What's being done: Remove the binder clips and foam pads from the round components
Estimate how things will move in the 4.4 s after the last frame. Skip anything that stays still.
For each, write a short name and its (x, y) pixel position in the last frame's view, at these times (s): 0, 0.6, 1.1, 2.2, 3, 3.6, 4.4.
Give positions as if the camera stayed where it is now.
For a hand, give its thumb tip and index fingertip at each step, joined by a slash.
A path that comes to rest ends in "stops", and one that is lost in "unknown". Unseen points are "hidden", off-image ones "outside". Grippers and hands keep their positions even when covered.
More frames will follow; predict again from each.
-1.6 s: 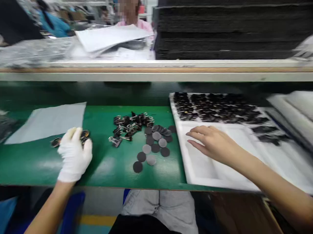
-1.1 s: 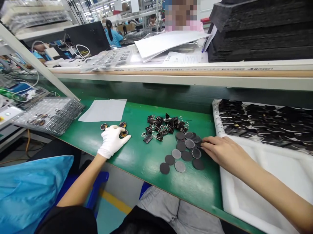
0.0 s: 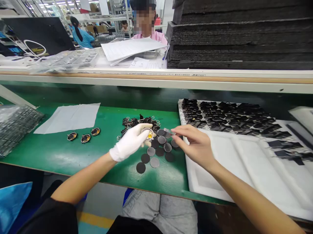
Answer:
round metal-rimmed component: (149, 135) (162, 145) (167, 143) (170, 146) (175, 132) (191, 127) (179, 140)
dark round foam pad: (169, 132) (162, 143) (168, 142) (170, 145) (175, 130) (191, 125) (181, 139)
black binder clip: hidden hidden hidden (166, 136) (168, 132) (188, 131) (184, 144)
left hand: (151, 130)/(152, 126) (163, 143)/(164, 133) (132, 139)/(125, 137) (164, 141)/(149, 139) (163, 136)/(151, 141) (129, 122)/(119, 129) (167, 128)/(157, 134)
right hand: (172, 137)/(170, 133) (165, 145)/(163, 131) (169, 142)/(168, 140) (172, 147)/(169, 143) (174, 132)/(175, 129) (193, 122)/(189, 126) (178, 140)/(176, 137)

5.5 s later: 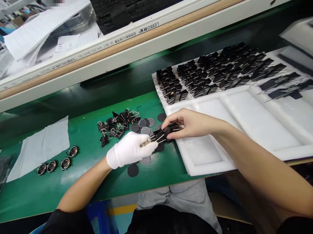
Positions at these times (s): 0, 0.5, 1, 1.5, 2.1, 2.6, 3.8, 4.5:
round metal-rimmed component: (168, 133) (161, 126) (167, 134) outside (295, 91) hidden hidden hidden
dark round foam pad: (168, 131) (161, 124) (167, 133) outside (296, 90) hidden hidden hidden
black binder clip: (174, 127) (165, 121) (174, 133) outside (310, 87) hidden hidden hidden
black binder clip: (160, 135) (156, 126) (159, 135) (300, 93) (284, 95) hidden hidden hidden
round metal-rimmed component: (42, 169) (42, 169) hidden hidden hidden hidden (67, 162) (109, 138)
dark round foam pad: hidden hidden hidden hidden hidden hidden (156, 129) (147, 134)
left hand: (155, 143)/(145, 151) (149, 126)/(144, 138) (158, 142)/(157, 137) (125, 151)/(131, 142) (125, 150)/(130, 141) (95, 145)/(77, 132) (81, 155)/(72, 149) (122, 138)/(114, 130)
right hand: (167, 137)/(162, 133) (158, 143)/(150, 109) (166, 142)/(163, 137) outside/(312, 90) (305, 94)/(296, 92) (228, 102)/(222, 94) (155, 135)/(151, 129) (147, 136)/(144, 127)

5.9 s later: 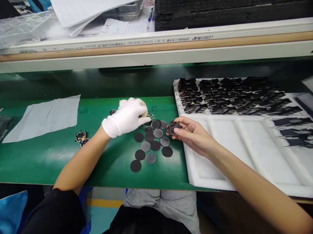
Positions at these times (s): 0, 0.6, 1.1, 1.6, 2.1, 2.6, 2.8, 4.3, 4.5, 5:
round metal-rimmed component: (174, 129) (171, 146) (180, 125) (181, 123) (190, 121) (174, 137) (179, 138) (187, 140) (188, 139) (185, 132)
dark round foam pad: (175, 127) (172, 144) (180, 123) (181, 121) (191, 118) (175, 135) (180, 135) (188, 138) (189, 137) (186, 130)
black binder clip: hidden (166, 134) (162, 117) (173, 123) (190, 125) (172, 143) (179, 144) (194, 138) (195, 137) (190, 130)
black binder clip: hidden hidden hidden hidden hidden (165, 126) (169, 128) (178, 141) (179, 140) (179, 132)
left hand: (149, 118)/(142, 119) (164, 130)/(151, 133) (162, 124)/(149, 129) (171, 128)/(163, 137) (154, 118)/(149, 115) (162, 112)/(155, 124) (164, 124)/(148, 132) (174, 144)/(156, 149) (174, 141)/(159, 148) (175, 133)/(164, 144)
right hand: (173, 130)/(174, 125) (170, 150)/(169, 143) (179, 127)/(181, 122) (178, 124)/(180, 118) (194, 111)/(188, 115) (171, 136)/(166, 135) (173, 139)/(169, 136) (185, 147)/(181, 143) (185, 144)/(182, 141) (179, 145)/(179, 113)

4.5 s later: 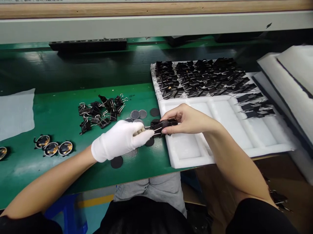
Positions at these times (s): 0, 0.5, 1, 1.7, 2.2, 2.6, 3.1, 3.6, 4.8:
round metal-rimmed component: (165, 126) (161, 119) (167, 139) (277, 117) (273, 119) (271, 120) hidden hidden hidden
dark round foam pad: (165, 124) (161, 117) (168, 137) (278, 116) (274, 118) (272, 119) hidden hidden hidden
black binder clip: (172, 123) (166, 116) (176, 136) (286, 116) (283, 117) hidden hidden hidden hidden
black binder clip: (157, 129) (156, 120) (157, 140) (261, 119) (259, 120) (261, 122) hidden hidden hidden
round metal-rimmed component: (66, 148) (66, 148) (66, 148) (66, 148) (66, 148) (66, 148) (66, 148) (65, 144) (141, 120)
dark round foam pad: hidden hidden hidden hidden hidden hidden (152, 115) (147, 121) (142, 119)
left hand: (151, 131)/(137, 141) (150, 122)/(142, 135) (156, 147)/(153, 134) (120, 150)/(130, 135) unknown
right hand: (162, 132)/(160, 130) (156, 134)/(152, 100) (170, 143)/(164, 136) (278, 120)/(265, 117) (273, 120)/(263, 117) (272, 118)/(264, 112) (159, 127)/(153, 123) (147, 127)/(147, 121) (140, 115)/(139, 113)

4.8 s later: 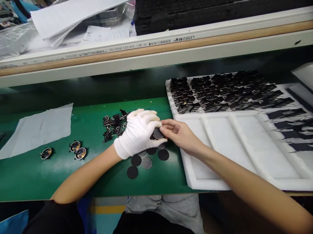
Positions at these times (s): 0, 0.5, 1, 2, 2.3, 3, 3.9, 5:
round metal-rimmed component: (157, 135) (162, 127) (161, 132) (161, 145) (168, 124) (169, 125) (164, 137) (176, 133)
dark round foam pad: (158, 133) (163, 127) (162, 131) (162, 143) (169, 122) (169, 123) (165, 135) (177, 131)
black binder clip: hidden hidden hidden (155, 133) (155, 124) (161, 125) (163, 143) (186, 132)
black binder clip: hidden hidden hidden hidden hidden hidden (155, 114) (163, 136)
left hand: (165, 137)/(160, 126) (133, 117)/(123, 118) (145, 120)/(137, 123) (151, 138)/(132, 137) (152, 127)/(139, 137) (158, 130)/(152, 139) (150, 110)/(147, 120) (160, 142)/(143, 146)
right hand: (157, 130)/(156, 127) (162, 127)/(159, 123) (159, 133)/(157, 128) (161, 147)/(157, 142) (168, 121)/(169, 118) (167, 125)/(168, 119) (161, 137)/(156, 132) (175, 139)/(172, 134)

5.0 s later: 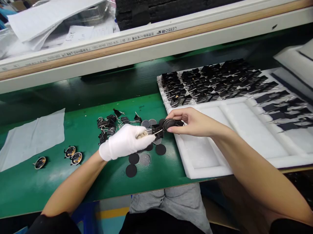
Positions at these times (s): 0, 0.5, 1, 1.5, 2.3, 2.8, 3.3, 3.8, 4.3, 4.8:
round metal-rimmed component: (169, 125) (173, 135) (162, 129) (170, 143) outside outside outside hidden hidden hidden
dark round foam pad: (169, 124) (174, 133) (163, 126) (170, 142) outside outside outside hidden hidden hidden
black binder clip: (179, 124) (180, 131) (168, 127) (178, 141) outside outside hidden hidden hidden hidden
black binder clip: (157, 131) (165, 136) (157, 130) (161, 142) (299, 130) (301, 132) (302, 130) hidden hidden hidden
round metal-rimmed component: (76, 158) (76, 158) (76, 158) (76, 158) (76, 158) (76, 158) (76, 158) (76, 158) (85, 161) (101, 167)
dark round foam pad: (160, 150) (160, 150) (160, 150) (160, 150) (160, 150) (160, 150) (160, 150) (156, 148) (152, 147) (150, 143)
left hand: (154, 136)/(138, 143) (160, 143)/(148, 151) (157, 126)/(152, 143) (164, 149)/(158, 147) (153, 160)/(158, 142) (139, 160)/(146, 144) unknown
right hand: (168, 132)/(165, 127) (174, 139)/(163, 138) (166, 126)/(157, 122) (173, 149)/(170, 145) outside/(309, 128) outside/(311, 131) (307, 122)/(300, 114) (161, 155)/(158, 148) (152, 152)/(152, 147) (149, 146)/(149, 138)

